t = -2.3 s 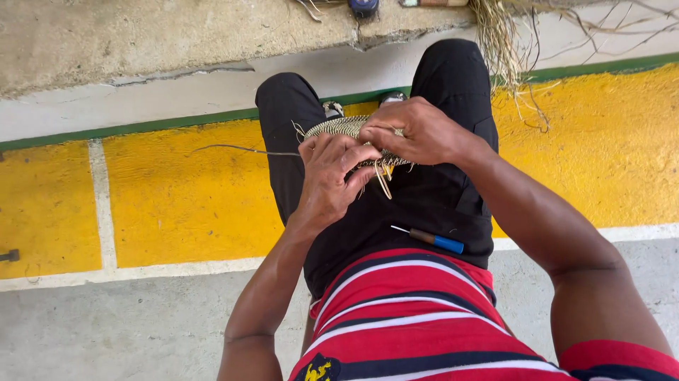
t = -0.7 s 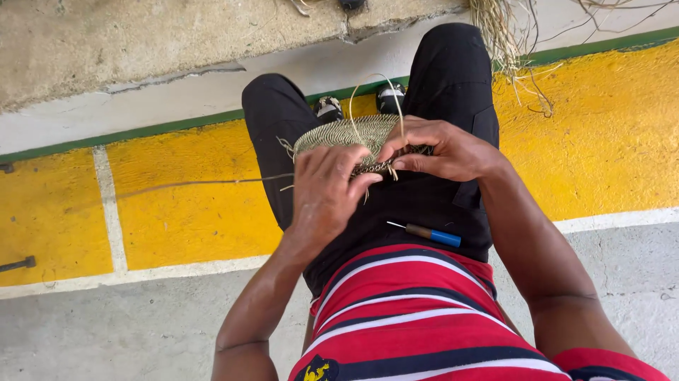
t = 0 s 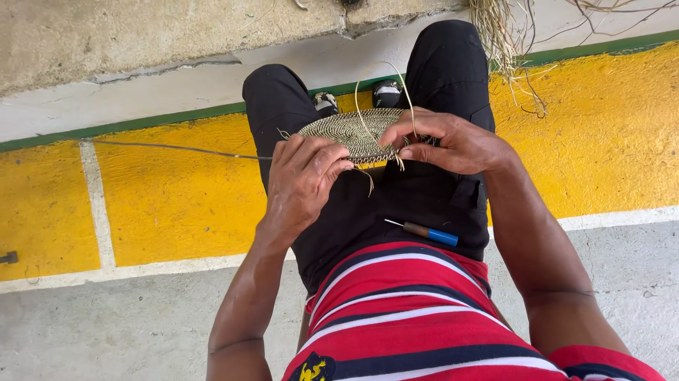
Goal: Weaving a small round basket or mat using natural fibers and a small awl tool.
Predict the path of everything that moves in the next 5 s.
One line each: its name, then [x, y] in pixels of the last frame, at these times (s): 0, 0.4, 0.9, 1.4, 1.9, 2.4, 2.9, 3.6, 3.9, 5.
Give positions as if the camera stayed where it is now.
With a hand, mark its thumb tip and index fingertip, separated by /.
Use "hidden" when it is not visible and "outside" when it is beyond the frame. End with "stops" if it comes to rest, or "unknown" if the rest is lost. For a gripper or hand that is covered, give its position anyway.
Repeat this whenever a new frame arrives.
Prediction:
pale fiber weaving strand: [380, 64] [381, 66] [382, 66] [387, 62] [404, 153] [530, 105] [422, 44] [437, 117] [425, 211] [371, 119]
left hand: [352, 165]/[347, 151] [361, 163]/[348, 151] [367, 161]/[342, 160] [375, 161]/[377, 147] [373, 156]/[376, 144] [363, 159]/[386, 142] [359, 159]/[376, 140] [363, 158]/[378, 140] [359, 159]/[384, 146] [366, 163]/[380, 152]
right hand: [403, 158]/[385, 148] [405, 158]/[384, 151] [405, 155]/[385, 151] [374, 116]/[369, 120] [377, 130]/[367, 122] [538, 67]/[548, 71] [397, 158]/[401, 147] [385, 167]/[381, 153] [386, 144]/[369, 138] [385, 57]/[390, 65]

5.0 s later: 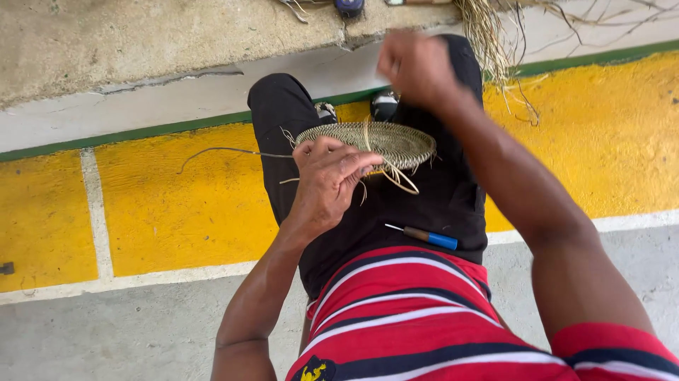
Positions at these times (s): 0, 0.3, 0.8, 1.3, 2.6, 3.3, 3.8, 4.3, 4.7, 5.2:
pale fiber weaving strand: [369, 132] [401, 171] [389, 173] [386, 95] [403, 59] [419, 92] [420, 101] [447, 178] [385, 120] [387, 156]
left hand: [366, 172]/[379, 160] [364, 165]/[375, 153] [363, 164]/[377, 151] [365, 156]/[377, 145] [365, 163]/[371, 144] [365, 164]/[372, 144] [368, 171]/[374, 150] [366, 173]/[378, 155] [371, 172]/[376, 149] [366, 170]/[374, 150]
right hand: [382, 75]/[387, 82] [369, 140]/[365, 140] [363, 110]/[384, 116] [362, 108]/[376, 114] [393, 149]/[394, 140] [382, 165]/[379, 156] [383, 169]/[383, 159] [380, 160]/[367, 156] [377, 84]/[371, 85] [367, 122]/[374, 130]

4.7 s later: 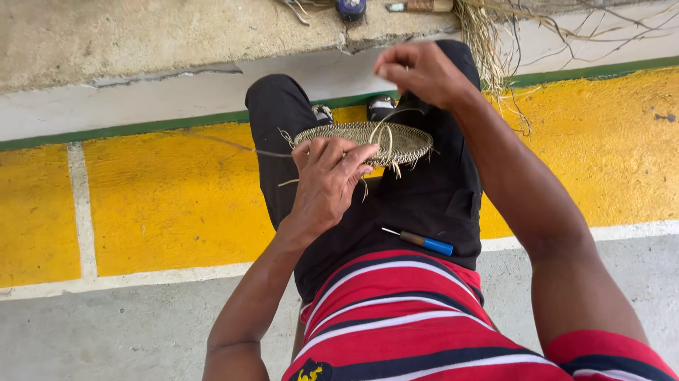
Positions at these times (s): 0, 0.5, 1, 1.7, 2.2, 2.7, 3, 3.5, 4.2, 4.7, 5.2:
pale fiber weaving strand: [384, 121] [386, 156] [362, 111] [401, 78] [413, 72] [412, 73] [416, 104] [422, 162] [368, 127] [360, 118] [356, 131]
left hand: [370, 172]/[376, 148] [365, 169]/[375, 150] [372, 167]/[379, 150] [366, 165]/[363, 143] [370, 167]/[370, 145] [373, 168]/[371, 144] [374, 170]/[372, 143] [373, 178]/[377, 151] [370, 179]/[372, 156] [373, 183]/[373, 165] [369, 177]/[368, 162]
right hand: [377, 85]/[372, 86] [367, 122]/[374, 130] [360, 109]/[379, 121] [469, 10]/[458, 25] [385, 153]/[386, 143] [381, 149]/[382, 142] [378, 165]/[375, 155] [391, 156]/[384, 148] [372, 120]/[364, 120] [364, 90]/[371, 97] [351, 84]/[371, 98]

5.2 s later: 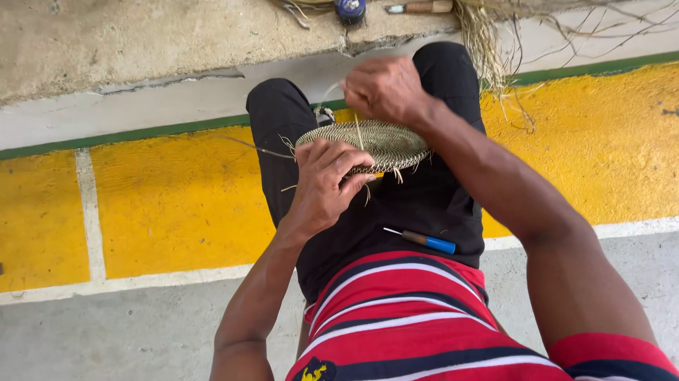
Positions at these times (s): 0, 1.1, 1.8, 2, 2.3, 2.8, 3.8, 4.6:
pale fiber weaving strand: [358, 129] [420, 123] [400, 101] [398, 120] [402, 87] [416, 95] [428, 173] [388, 161]
left hand: [371, 175]/[369, 160] [360, 175]/[351, 166] [369, 172]/[367, 161] [364, 170]/[367, 158] [359, 170]/[379, 152] [358, 171]/[377, 153] [353, 171]/[382, 159] [355, 170]/[381, 158]
right hand: [352, 83]/[372, 96] [387, 177]/[397, 167] [379, 145]/[376, 144] [417, 95]/[404, 107] [437, 167]/[441, 161] [396, 166]/[402, 157] [393, 157]/[388, 150] [366, 118]/[372, 128]

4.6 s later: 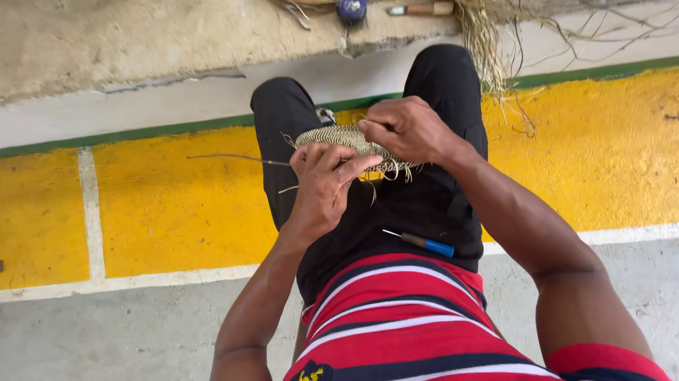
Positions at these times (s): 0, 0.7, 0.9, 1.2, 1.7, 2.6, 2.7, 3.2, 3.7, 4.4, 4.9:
pale fiber weaving strand: [387, 161] [352, 115] [356, 102] [394, 105] [399, 94] [396, 184] [365, 139] [351, 103] [362, 96] [382, 97] [392, 114]
left hand: [354, 170]/[379, 157] [360, 172]/[377, 160] [358, 169]/[372, 154] [357, 161]/[370, 145] [361, 163]/[373, 148] [358, 168]/[372, 155] [357, 166]/[371, 154] [360, 160]/[372, 152] [359, 165]/[368, 152] stops
right hand: [365, 118]/[371, 128] [335, 54]/[353, 62] [336, 35]/[347, 47] [435, 132]/[419, 112] [385, 152]/[385, 143] [370, 152]/[361, 149] [371, 123]/[364, 120] [355, 101]/[382, 113] [349, 34]/[363, 54] [380, 151]/[378, 143] [381, 156]/[382, 151]

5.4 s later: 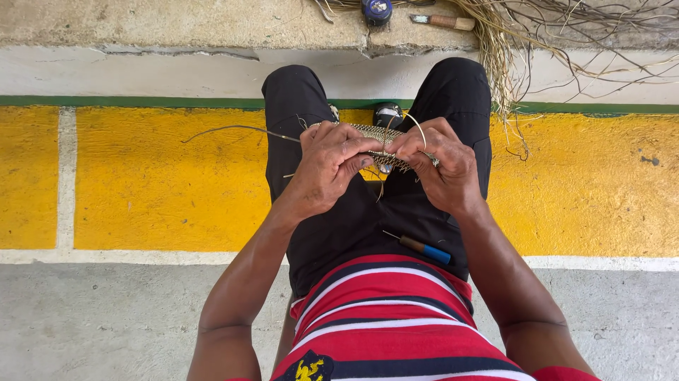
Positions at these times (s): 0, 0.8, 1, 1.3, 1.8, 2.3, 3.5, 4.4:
pale fiber weaving strand: [416, 122] [395, 180] [373, 141] [420, 132] [361, 116] [404, 99] [408, 87] [424, 115]
left hand: [370, 163]/[380, 148] [370, 168]/[383, 154] [371, 168]/[381, 159] [370, 167]/[380, 157] [370, 161]/[378, 153] [386, 183]/[393, 142] [379, 185]/[384, 156] [366, 179]/[388, 155]
right hand: [397, 157]/[398, 153] [379, 147]/[370, 143] [377, 127]/[375, 128] [383, 139]/[370, 135] [357, 77]/[374, 84] [401, 183]/[392, 166] [410, 172]/[400, 145] [414, 175]/[422, 159]

